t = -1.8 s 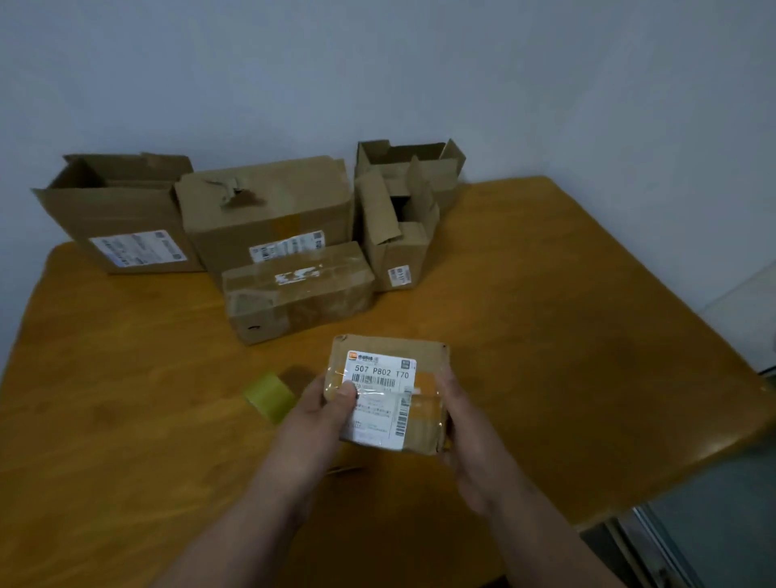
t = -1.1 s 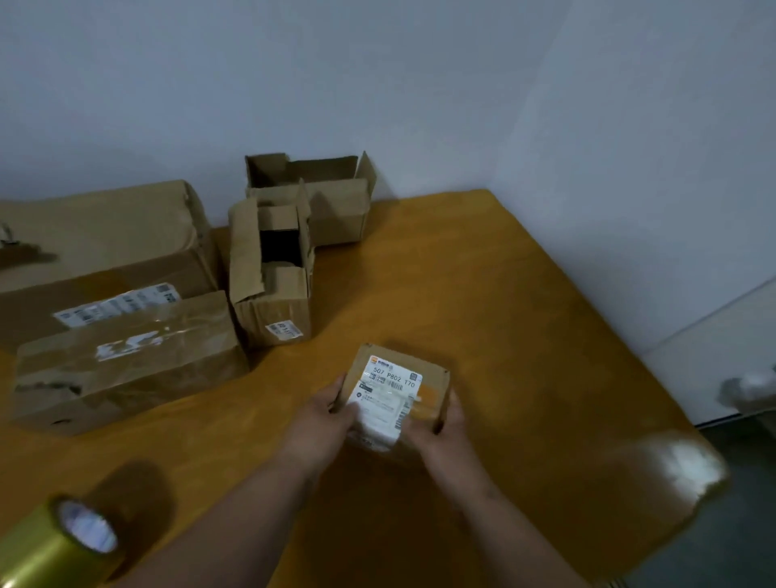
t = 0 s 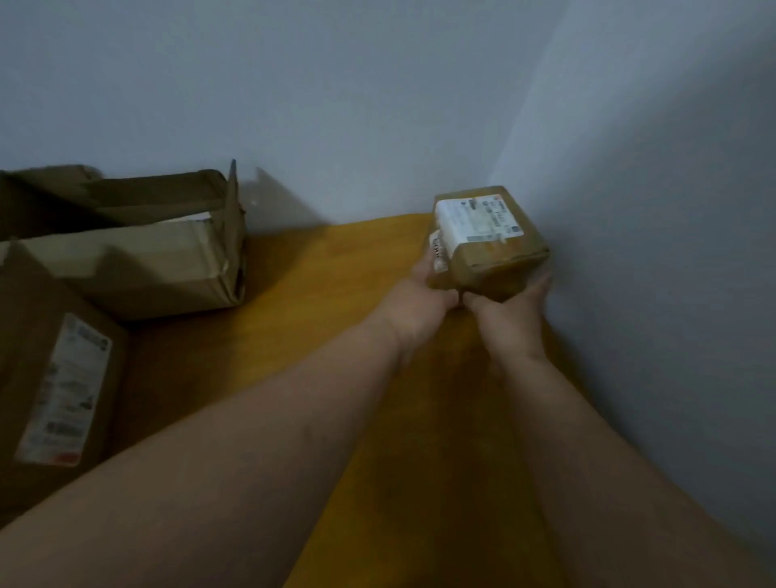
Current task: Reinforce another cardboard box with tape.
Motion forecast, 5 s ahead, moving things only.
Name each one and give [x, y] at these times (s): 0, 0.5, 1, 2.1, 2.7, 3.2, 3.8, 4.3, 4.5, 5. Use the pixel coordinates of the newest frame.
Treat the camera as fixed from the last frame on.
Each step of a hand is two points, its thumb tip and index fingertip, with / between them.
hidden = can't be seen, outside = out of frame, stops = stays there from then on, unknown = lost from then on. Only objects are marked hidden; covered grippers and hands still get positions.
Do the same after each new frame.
left hand: [455, 292]/[432, 243] [117, 564]/[161, 509] unknown
right hand: [457, 294]/[544, 273] [168, 510]/[139, 497] outside unknown

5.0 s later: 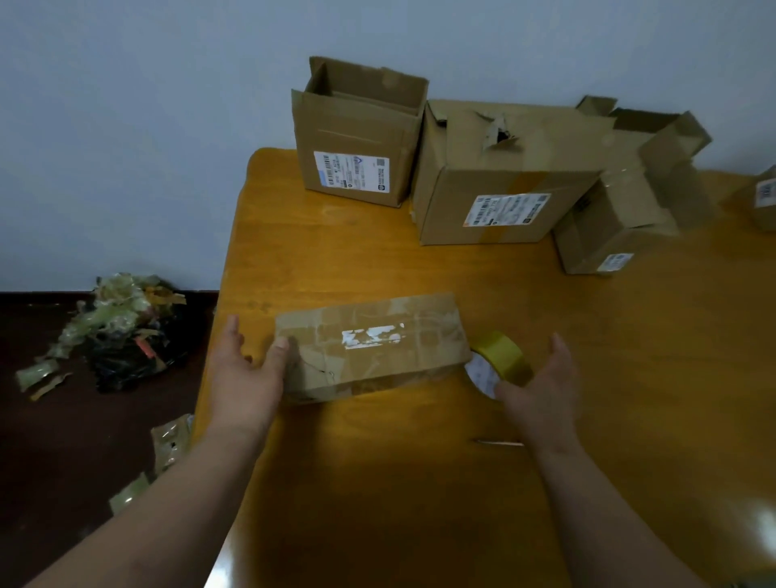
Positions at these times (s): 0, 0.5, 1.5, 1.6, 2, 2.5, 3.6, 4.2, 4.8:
roll of yellowish clear tape: [497, 365] [530, 369] [474, 326] [460, 335] [440, 352] [396, 443] [413, 454] [414, 435] [414, 435]
slim utility knife: [507, 444] [507, 444] [507, 444] [507, 444] [507, 444] [507, 444] [507, 444] [513, 437] [458, 413]
left hand: [282, 332]/[233, 311] [396, 351]/[378, 312] [402, 344]/[409, 364] [386, 339]/[390, 361] [359, 319]/[359, 341] [341, 346]/[328, 368] [397, 309]/[376, 330] [445, 288]/[425, 302] [441, 286]/[416, 298]
right hand: [490, 381]/[549, 338] [515, 391]/[533, 376] [492, 343]/[452, 302] [484, 341]/[445, 306] [465, 415]/[486, 288] [405, 481]/[400, 431] [410, 420]/[411, 412] [528, 435]/[510, 424] [463, 409]/[462, 424]

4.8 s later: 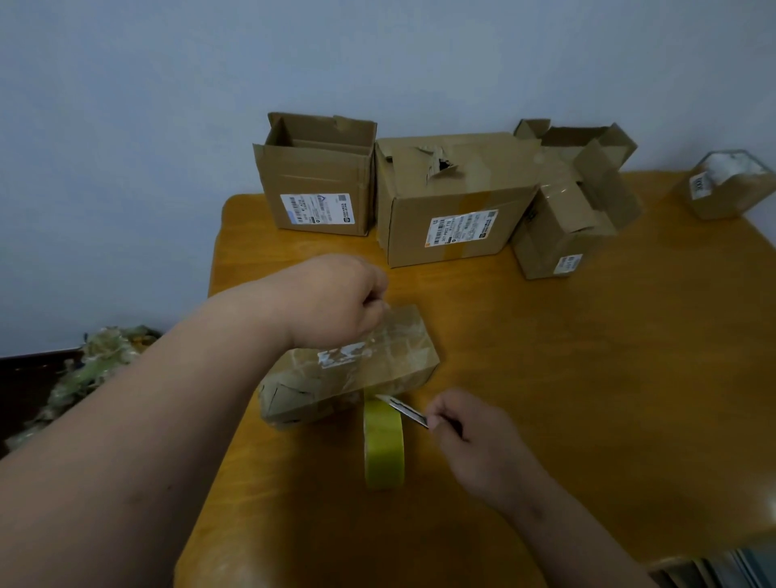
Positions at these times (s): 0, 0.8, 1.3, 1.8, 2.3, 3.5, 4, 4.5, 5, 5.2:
roll of yellowish clear tape: [383, 445] [382, 454] [380, 455] [377, 460] [384, 448] [405, 519] [399, 474] stops
slim utility knife: [418, 416] [410, 451] [429, 447] [452, 441] hidden [434, 387] stops
cut strip of clear tape: hidden hidden [383, 377] [366, 371] [367, 366] [281, 350] [297, 359] [299, 350] [301, 326] [297, 335]
left hand: [389, 303]/[366, 317] [420, 377]/[395, 394] [385, 344]/[372, 364] [382, 333]/[366, 357] [383, 327]/[367, 350] [282, 309]/[274, 334] [299, 319]/[291, 344] [297, 310]/[290, 333] [263, 277]/[264, 298] [246, 302]/[247, 320]
right hand: [428, 413]/[427, 426] [408, 424]/[403, 441] [423, 417]/[414, 425] [468, 452]/[460, 435] [374, 424]/[372, 399] [386, 449]/[379, 459] [424, 420]/[410, 425] [414, 395]/[420, 402] [329, 363]/[330, 357] [336, 357]/[343, 359]

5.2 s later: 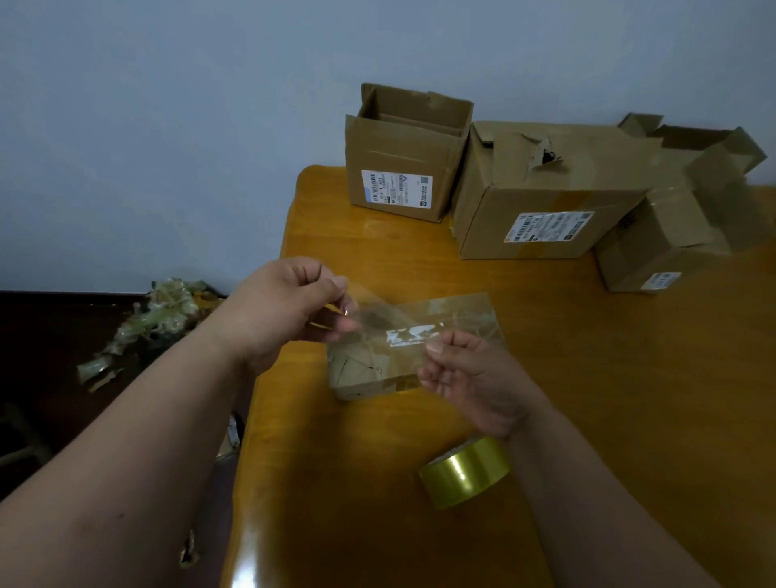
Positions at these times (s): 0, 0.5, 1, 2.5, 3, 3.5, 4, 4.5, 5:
cut strip of clear tape: [388, 320] [361, 358] [358, 364] [364, 366] [366, 373] stops
left hand: [344, 279]/[343, 298] [308, 354]/[308, 374] [309, 364]/[308, 379] [332, 359]/[314, 387] [339, 386]/[321, 396] [336, 397]/[301, 334] [336, 435]/[336, 382] [340, 486]/[359, 440] [376, 454]/[370, 394]
right hand: [421, 348]/[428, 351] [410, 340]/[412, 350] [403, 342]/[408, 350] [406, 343]/[406, 351] [407, 345]/[407, 353] [402, 349]/[402, 347] [402, 349]/[401, 339] [400, 351]/[399, 341] [397, 355]/[397, 338]

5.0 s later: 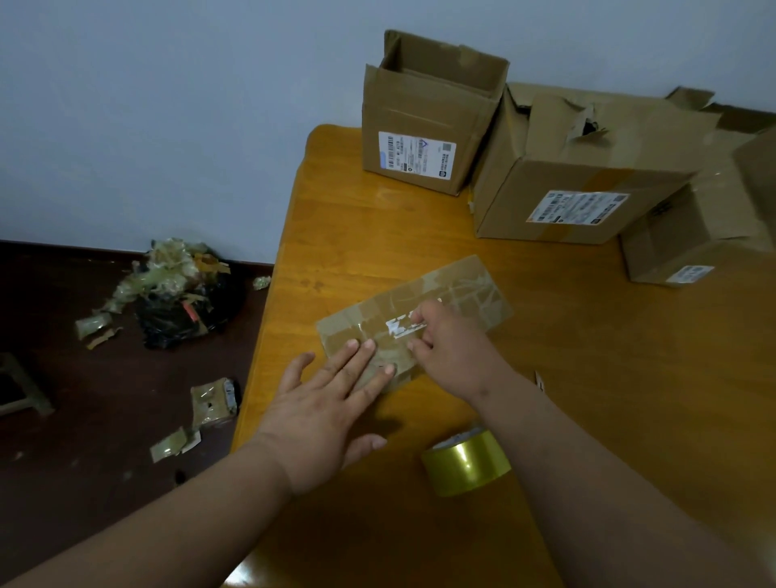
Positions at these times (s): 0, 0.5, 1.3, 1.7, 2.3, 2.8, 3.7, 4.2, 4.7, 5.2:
long taped cardboard box: [413, 326] [416, 324] [414, 320] [409, 314] [397, 312] [387, 309] [373, 335] [349, 349] [373, 360] [383, 365]
left hand: [379, 436]/[375, 373] [390, 424]/[407, 351] [371, 384]/[361, 319] [373, 366]/[332, 302] [372, 355]/[351, 340] [375, 357]/[343, 350] [380, 346]/[359, 374] [391, 373]/[404, 319] [423, 347]/[389, 309] [480, 376]/[477, 374]
right hand: [407, 335]/[408, 317] [419, 394]/[414, 316] [382, 401]/[368, 332] [360, 352]/[430, 291] [385, 355]/[389, 294] [395, 331]/[429, 296] [416, 325]/[404, 336] [405, 340]/[400, 334] [500, 314]/[496, 304] [561, 437]/[570, 458]

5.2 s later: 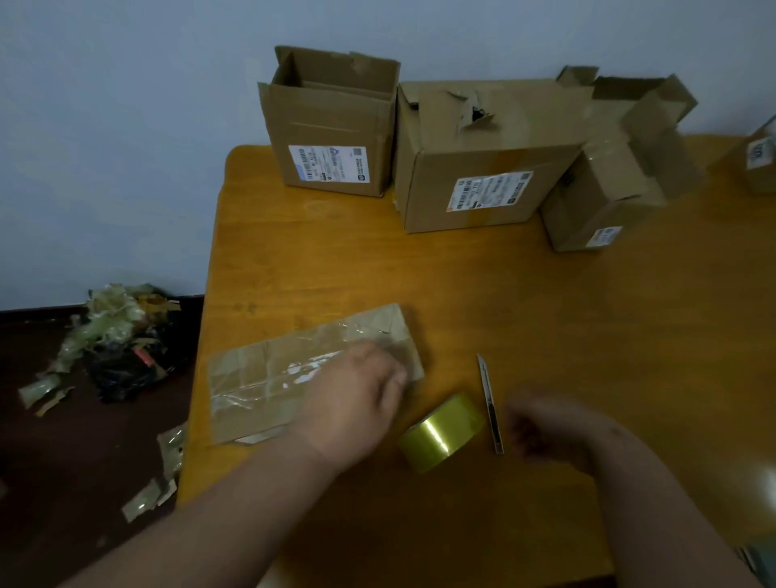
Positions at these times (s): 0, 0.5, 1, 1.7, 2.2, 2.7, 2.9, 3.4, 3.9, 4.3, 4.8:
roll of yellowish clear tape: [441, 433] [445, 448] [480, 443] [471, 451] [437, 460] [408, 448] [377, 453] [386, 431] [424, 342] [417, 328] [417, 327]
left hand: [404, 369]/[404, 368] [443, 481]/[441, 474] [456, 454]/[439, 453] [406, 430]/[422, 443] [327, 411]/[339, 432] [336, 465]/[341, 475] [293, 452]/[299, 450] [165, 412]/[163, 421] [164, 397]/[158, 407] [204, 386]/[195, 395] [215, 400]/[216, 405]
right hand: [501, 412]/[510, 430] [460, 443]/[429, 442] [507, 466]/[465, 426] [522, 423]/[477, 441] [458, 416]/[426, 446] [419, 425]/[404, 469] [383, 455]/[364, 471] [377, 454]/[375, 418] [367, 339]/[384, 337] [366, 316]/[391, 312] [364, 313]/[384, 308]

